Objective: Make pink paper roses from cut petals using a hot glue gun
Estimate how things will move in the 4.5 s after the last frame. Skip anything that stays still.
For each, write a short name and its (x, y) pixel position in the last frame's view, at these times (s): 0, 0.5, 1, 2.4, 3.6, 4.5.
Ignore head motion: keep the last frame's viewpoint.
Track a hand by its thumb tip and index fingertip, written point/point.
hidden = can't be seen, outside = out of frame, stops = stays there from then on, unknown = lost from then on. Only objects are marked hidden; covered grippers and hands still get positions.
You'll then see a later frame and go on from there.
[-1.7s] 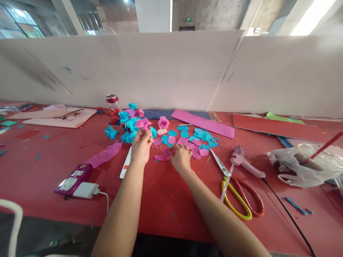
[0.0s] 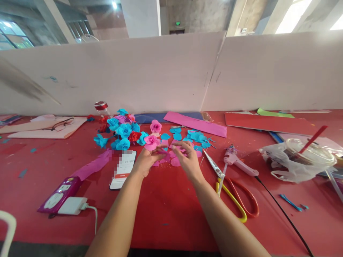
pink paper rose: (152, 142) (152, 142) (147, 143) (145, 142) (124, 145) (124, 143)
pink paper petal: (167, 150) (168, 148) (169, 148) (162, 146) (143, 139) (143, 140)
scissors with yellow and red handles: (229, 187) (229, 187) (229, 187) (232, 219) (177, 173) (176, 172)
left hand: (168, 155)/(167, 146) (169, 154)/(167, 143) (167, 148)/(164, 148) (165, 149)/(161, 148) (144, 140)/(141, 144) (146, 140)/(140, 146)
right hand: (173, 147)/(171, 146) (175, 145)/(173, 149) (174, 146)/(174, 147) (249, 218)/(217, 209) (172, 164)/(165, 172) (170, 165)/(166, 174)

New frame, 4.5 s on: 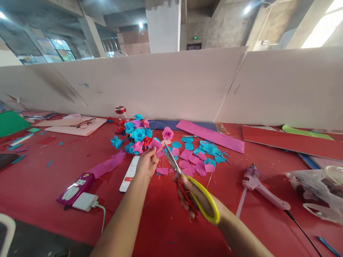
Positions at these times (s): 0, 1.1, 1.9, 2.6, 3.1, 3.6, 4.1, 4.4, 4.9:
pink paper rose: (138, 147) (142, 145) (142, 145) (158, 147) (156, 146) (167, 155) (162, 153) (176, 155) (177, 154)
pink paper petal: (155, 146) (159, 148) (161, 150) (170, 157) (173, 160) (186, 165) (185, 166) (193, 165) (188, 171)
scissors with yellow and red handles: (189, 186) (190, 185) (192, 185) (204, 163) (208, 163) stops
left hand: (159, 147)/(152, 152) (163, 149)/(158, 151) (165, 151)/(162, 148) (173, 155)/(170, 159) (174, 157)/(170, 155) (186, 165)/(185, 164) (184, 164)/(181, 162) (186, 166)/(184, 159) (187, 163)/(186, 162)
right hand: (182, 177)/(176, 185) (186, 173)/(178, 180) (190, 171)/(178, 179) (206, 166)/(204, 160) (194, 164)/(191, 165) (186, 167)/(187, 172) (190, 168)/(190, 161) (195, 164)/(192, 164) (189, 168)/(189, 170)

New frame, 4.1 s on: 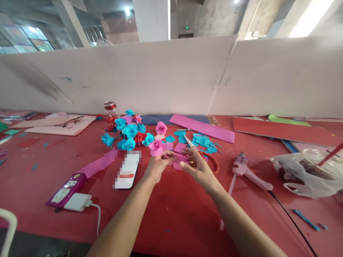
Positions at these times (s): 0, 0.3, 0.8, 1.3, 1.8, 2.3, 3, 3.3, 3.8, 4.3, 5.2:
pink paper rose: (156, 148) (170, 149) (171, 147) (149, 143) (148, 143) (154, 149) (162, 158) (159, 159) (157, 160) (160, 159) (165, 149)
pink paper petal: (179, 159) (187, 158) (182, 164) (174, 156) (178, 159) (183, 173) (182, 170) (182, 170) (183, 172) (185, 170) (181, 175)
left hand: (178, 157)/(175, 155) (180, 158)/(178, 152) (180, 156)/(180, 155) (172, 152)/(170, 152) (174, 154)/(173, 153) (182, 166)/(182, 165) (182, 163)/(183, 160) (181, 163)/(183, 164) (182, 163)/(182, 166) (182, 163)/(184, 163) (177, 156)/(176, 158)
right hand: (183, 160)/(183, 154) (189, 156)/(186, 157) (183, 161)/(183, 163) (192, 157)/(190, 157) (193, 159)/(186, 158) (185, 160)/(184, 161) (183, 161)/(184, 162) (183, 162)/(184, 164) (182, 163)/(185, 166) (184, 161)/(186, 165) (179, 169)/(181, 168)

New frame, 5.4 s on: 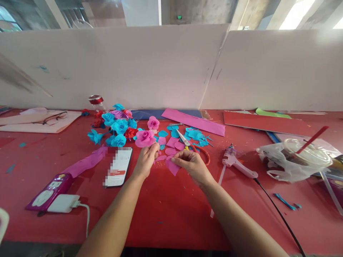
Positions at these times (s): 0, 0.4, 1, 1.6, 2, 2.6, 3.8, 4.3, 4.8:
pink paper rose: (145, 138) (149, 149) (149, 149) (148, 142) (140, 142) (148, 145) (145, 148) (148, 149) (144, 142)
pink paper petal: (173, 166) (174, 164) (175, 164) (174, 162) (171, 158) (171, 163) (172, 165) (172, 165) (172, 159)
left hand: (160, 145)/(159, 153) (173, 157)/(173, 156) (170, 158)/(170, 161) (175, 155)/(176, 152) (169, 153)/(171, 147) (171, 153)/(169, 155) (169, 156)/(170, 159) (168, 156)/(169, 160) (169, 154)/(169, 148)

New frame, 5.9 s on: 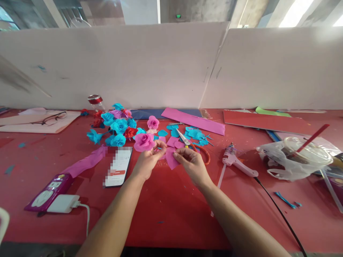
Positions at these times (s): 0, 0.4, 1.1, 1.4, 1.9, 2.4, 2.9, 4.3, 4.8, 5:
pink paper rose: hidden (148, 141) (141, 138) (144, 138) (143, 139) (154, 140) (176, 148) stops
pink paper petal: (171, 158) (171, 162) (169, 156) (170, 156) (169, 157) (172, 167) (174, 173) stops
pink hot glue gun: (235, 160) (235, 160) (235, 160) (235, 160) (233, 160) (239, 158) (200, 187) (198, 180) (199, 176) (199, 177)
right hand: (174, 153)/(175, 155) (172, 155)/(174, 157) (204, 156)/(202, 155) (240, 164)/(235, 157) (237, 165)/(236, 159) (235, 163)/(237, 158) (199, 187)/(204, 196) (194, 182)/(191, 181) (196, 179)/(193, 178) (196, 179)/(193, 179)

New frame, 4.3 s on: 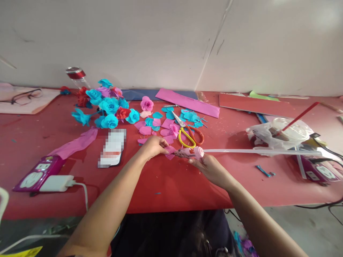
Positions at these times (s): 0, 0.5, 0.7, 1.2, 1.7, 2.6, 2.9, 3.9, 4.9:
pink paper rose: (174, 129) (174, 130) (174, 129) (173, 129) (158, 118) (129, 108) (154, 118) (152, 122) (162, 123)
pink paper petal: (170, 153) (170, 152) (170, 152) (170, 153) (167, 139) (153, 131) (163, 139) (180, 121) (178, 121)
pink hot glue gun: (194, 155) (195, 152) (195, 153) (196, 155) (226, 139) (228, 143) stops
left hand: (169, 153)/(169, 148) (168, 153)/(168, 148) (169, 153)/(167, 148) (169, 153)/(168, 147) (165, 137)/(164, 136) (150, 127)/(150, 125) (162, 135)/(159, 133) (160, 126)/(162, 127) (169, 130)/(172, 130)
right hand: (189, 159)/(186, 159) (191, 156)/(187, 156) (191, 156)/(188, 157) (193, 158)/(188, 156) (231, 144)/(227, 139) unknown

